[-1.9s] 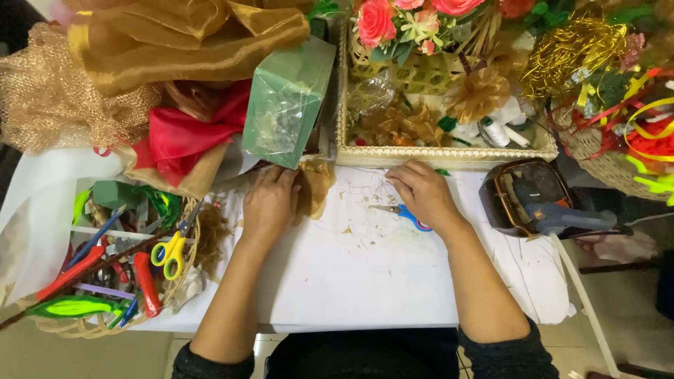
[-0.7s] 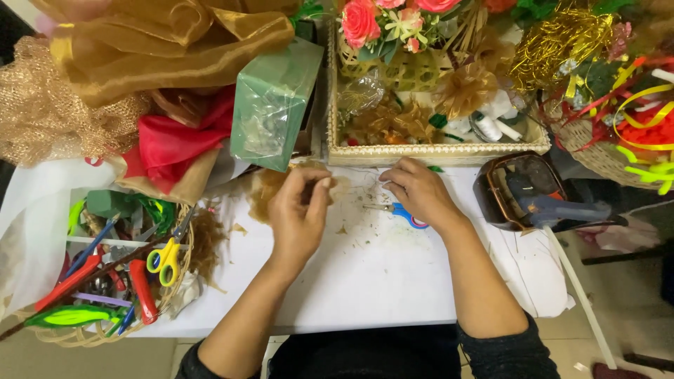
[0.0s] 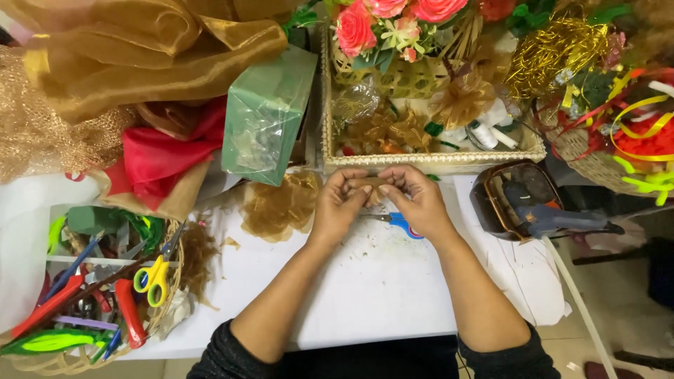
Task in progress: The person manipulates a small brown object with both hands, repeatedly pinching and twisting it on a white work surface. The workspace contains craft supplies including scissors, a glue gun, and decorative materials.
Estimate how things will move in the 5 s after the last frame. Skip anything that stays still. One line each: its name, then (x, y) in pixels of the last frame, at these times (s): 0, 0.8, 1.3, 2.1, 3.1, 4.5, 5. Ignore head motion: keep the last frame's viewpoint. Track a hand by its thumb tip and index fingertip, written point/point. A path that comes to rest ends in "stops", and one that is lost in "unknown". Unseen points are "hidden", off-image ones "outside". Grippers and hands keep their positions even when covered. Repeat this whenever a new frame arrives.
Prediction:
left hand: (370, 188)/(365, 172) (373, 194)/(372, 184) (375, 196)/(377, 187) (366, 188)/(371, 188) (362, 189)/(366, 186) (365, 193)/(367, 187) (368, 193)/(371, 190)
right hand: (382, 187)/(382, 173) (382, 189)/(389, 170) (385, 185)/(388, 178) (378, 189)/(377, 186) (370, 193)/(369, 189) (371, 198)/(368, 183) (376, 190)/(372, 188)

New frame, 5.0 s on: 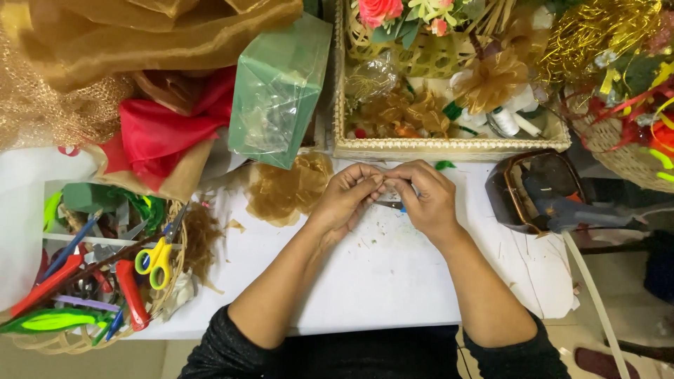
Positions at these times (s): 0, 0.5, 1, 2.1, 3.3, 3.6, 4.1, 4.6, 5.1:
left hand: (381, 178)/(384, 175) (390, 185)/(387, 162) (379, 172)/(384, 165) (384, 177)/(386, 167) (372, 167)/(386, 171) (387, 180)/(384, 162) (382, 174)/(383, 171) (383, 183)/(386, 179) (380, 186)/(380, 186)

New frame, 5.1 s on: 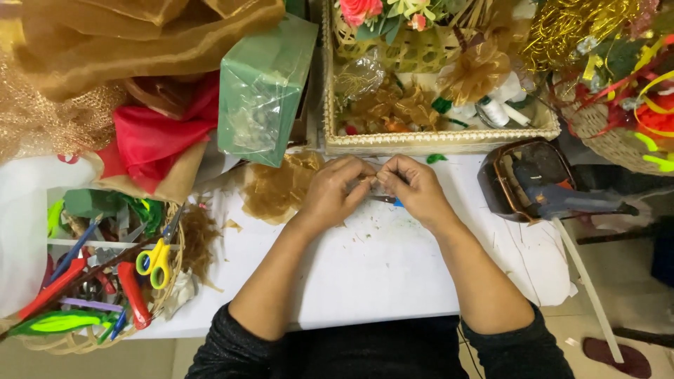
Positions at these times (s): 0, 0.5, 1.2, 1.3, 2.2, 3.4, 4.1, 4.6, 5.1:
small golden-brown organza petal: (373, 180) (376, 179) (377, 177) (376, 180) (378, 183) (375, 181) (375, 184) (344, 159) (348, 160)
left hand: (372, 181)/(371, 180) (372, 176)/(371, 177) (372, 175)/(374, 175) (374, 179)/(376, 180) (376, 184)/(373, 183) (369, 182)/(371, 181) (373, 184)/(373, 185) (347, 157)/(349, 159) (347, 156)/(348, 158)
right hand: (382, 174)/(382, 180) (381, 174)/(381, 179) (386, 172)/(384, 178) (386, 176)/(386, 180) (389, 179)/(386, 183) (383, 179)/(378, 184) (384, 180)/(382, 185) (396, 160)/(393, 155) (390, 165)/(392, 166)

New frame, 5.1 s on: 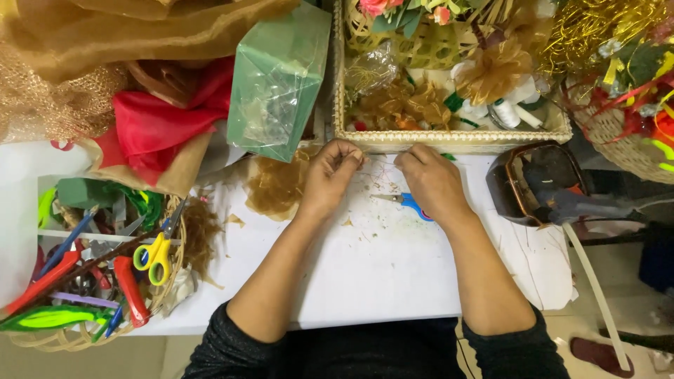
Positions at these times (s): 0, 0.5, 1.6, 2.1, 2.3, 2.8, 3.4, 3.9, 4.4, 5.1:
small golden-brown organza petal: (358, 157) (377, 171) (384, 178) (376, 163) (373, 162) (376, 167) (375, 165) (365, 162) (359, 158) (390, 172)
left hand: (358, 153)/(359, 155) (381, 169)/(384, 169) (380, 176)/(382, 174) (375, 162)/(377, 163) (371, 160)/(374, 159) (373, 163)/(374, 164) (372, 162)/(374, 161) (369, 160)/(372, 158) (360, 154)/(363, 155) (388, 169)/(389, 168)
right hand: (400, 164)/(401, 165) (404, 161)/(398, 163) (393, 181)/(389, 173) (407, 170)/(404, 169) (404, 171)/(403, 168) (396, 166)/(396, 166) (398, 167)/(396, 165) (401, 165)/(397, 169) (405, 168)/(399, 176) (393, 180)/(404, 152)

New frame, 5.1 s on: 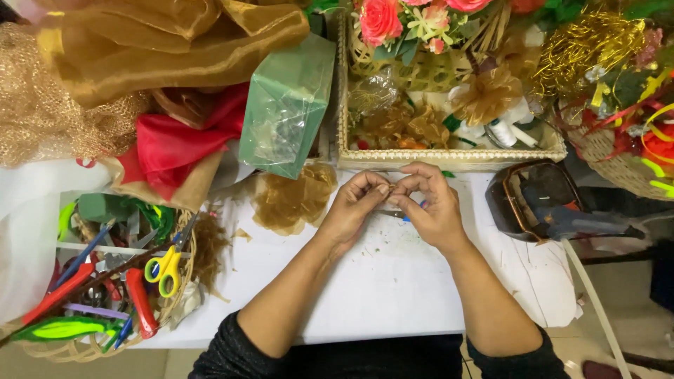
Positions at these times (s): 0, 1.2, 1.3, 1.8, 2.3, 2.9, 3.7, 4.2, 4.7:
small golden-brown organza petal: (390, 188) (393, 195) (392, 196) (395, 199) (383, 203) (393, 197) (394, 201) (386, 207) (396, 191)
left hand: (388, 186)/(389, 185) (392, 194)/(393, 186) (391, 194)/(393, 185) (392, 190)/(394, 186) (379, 181)/(380, 181) (386, 185)/(387, 187) (387, 193)/(390, 196) (388, 187)/(394, 190) (401, 203)/(404, 211)
right hand: (393, 196)/(402, 170) (394, 186)/(396, 183) (393, 186)/(394, 183) (395, 185)/(396, 183) (388, 195)/(389, 192) (401, 188)/(402, 187) (396, 188)/(396, 188) (392, 195)/(392, 194) (401, 182)/(401, 181)

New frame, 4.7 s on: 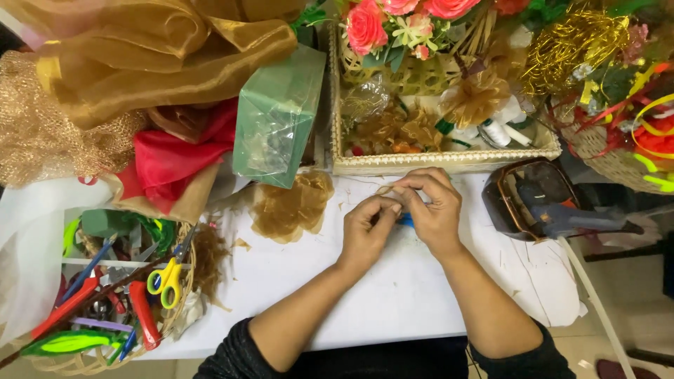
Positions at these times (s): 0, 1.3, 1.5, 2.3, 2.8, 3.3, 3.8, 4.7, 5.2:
small golden-brown organza petal: (391, 195) (377, 206) (379, 204) (391, 202) (380, 212) (376, 204) (382, 194) (377, 209) (375, 195)
left hand: (396, 207)/(400, 214) (378, 191)/(381, 195) (387, 197)/(391, 200) (383, 198)/(386, 205) (374, 191)/(376, 197) (383, 194)/(385, 192) (392, 200)/(390, 207) (376, 190)/(378, 192) (387, 193)/(389, 194)
right hand: (395, 186)/(396, 185) (383, 202)/(384, 200) (391, 194)/(392, 192) (394, 185)/(388, 185) (386, 202)/(385, 203) (385, 196)/(387, 194) (393, 188)/(391, 187) (385, 201)/(385, 203) (386, 191)/(388, 191)

